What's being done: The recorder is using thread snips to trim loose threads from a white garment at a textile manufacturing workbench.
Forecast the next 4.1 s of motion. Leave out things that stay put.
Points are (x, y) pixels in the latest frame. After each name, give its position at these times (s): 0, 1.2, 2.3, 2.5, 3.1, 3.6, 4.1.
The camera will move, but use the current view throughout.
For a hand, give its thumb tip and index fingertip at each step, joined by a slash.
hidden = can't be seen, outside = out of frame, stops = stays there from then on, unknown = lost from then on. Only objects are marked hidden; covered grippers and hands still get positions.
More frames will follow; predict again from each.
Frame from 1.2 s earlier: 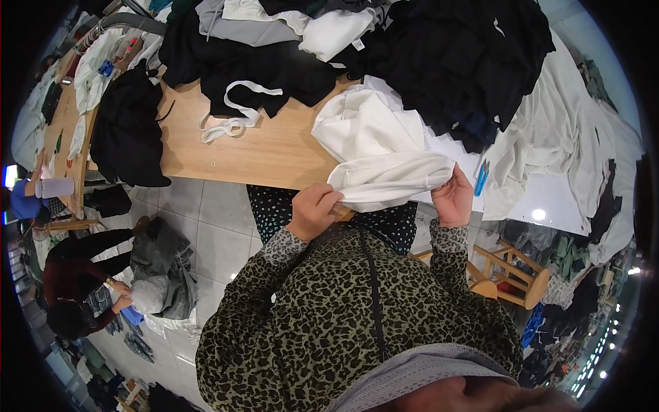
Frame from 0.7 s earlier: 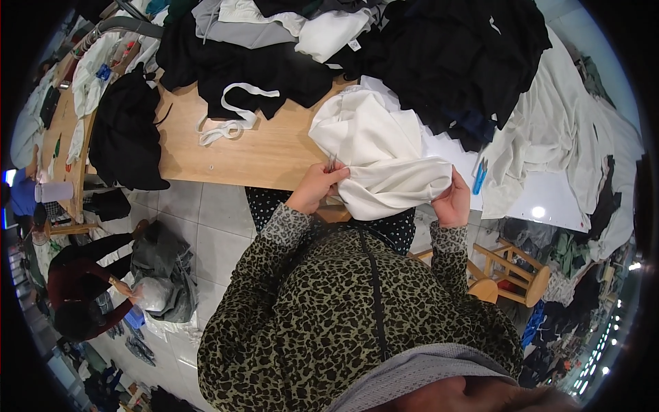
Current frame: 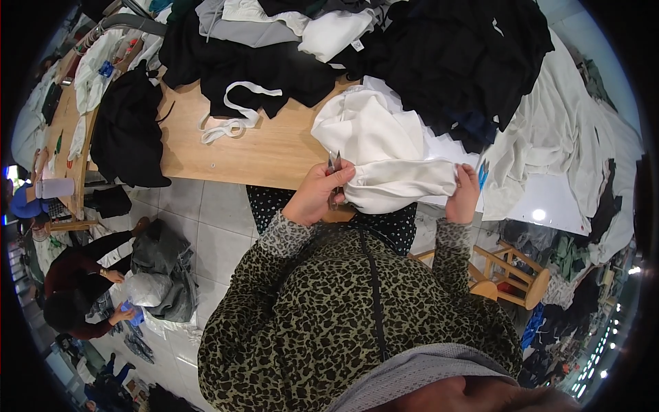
white garment: (379, 152) (374, 142) (370, 152) (369, 154) (377, 143) (375, 140) (372, 139)
metal thread snips: (334, 168) (357, 170) hidden hidden hidden (372, 169) (367, 163)
left hand: (350, 166)/(352, 170) (378, 182)/(375, 179) (318, 164)/(318, 160) (321, 165)/(320, 160) (372, 189)/(369, 168) (398, 183)/(395, 178) (392, 171)/(390, 172)
right hand: (462, 168)/(461, 163) (394, 176)/(388, 169) (441, 192)/(434, 186) (422, 200)/(417, 193) (440, 167)/(428, 156) (438, 169)/(444, 154) (424, 170)/(428, 150)

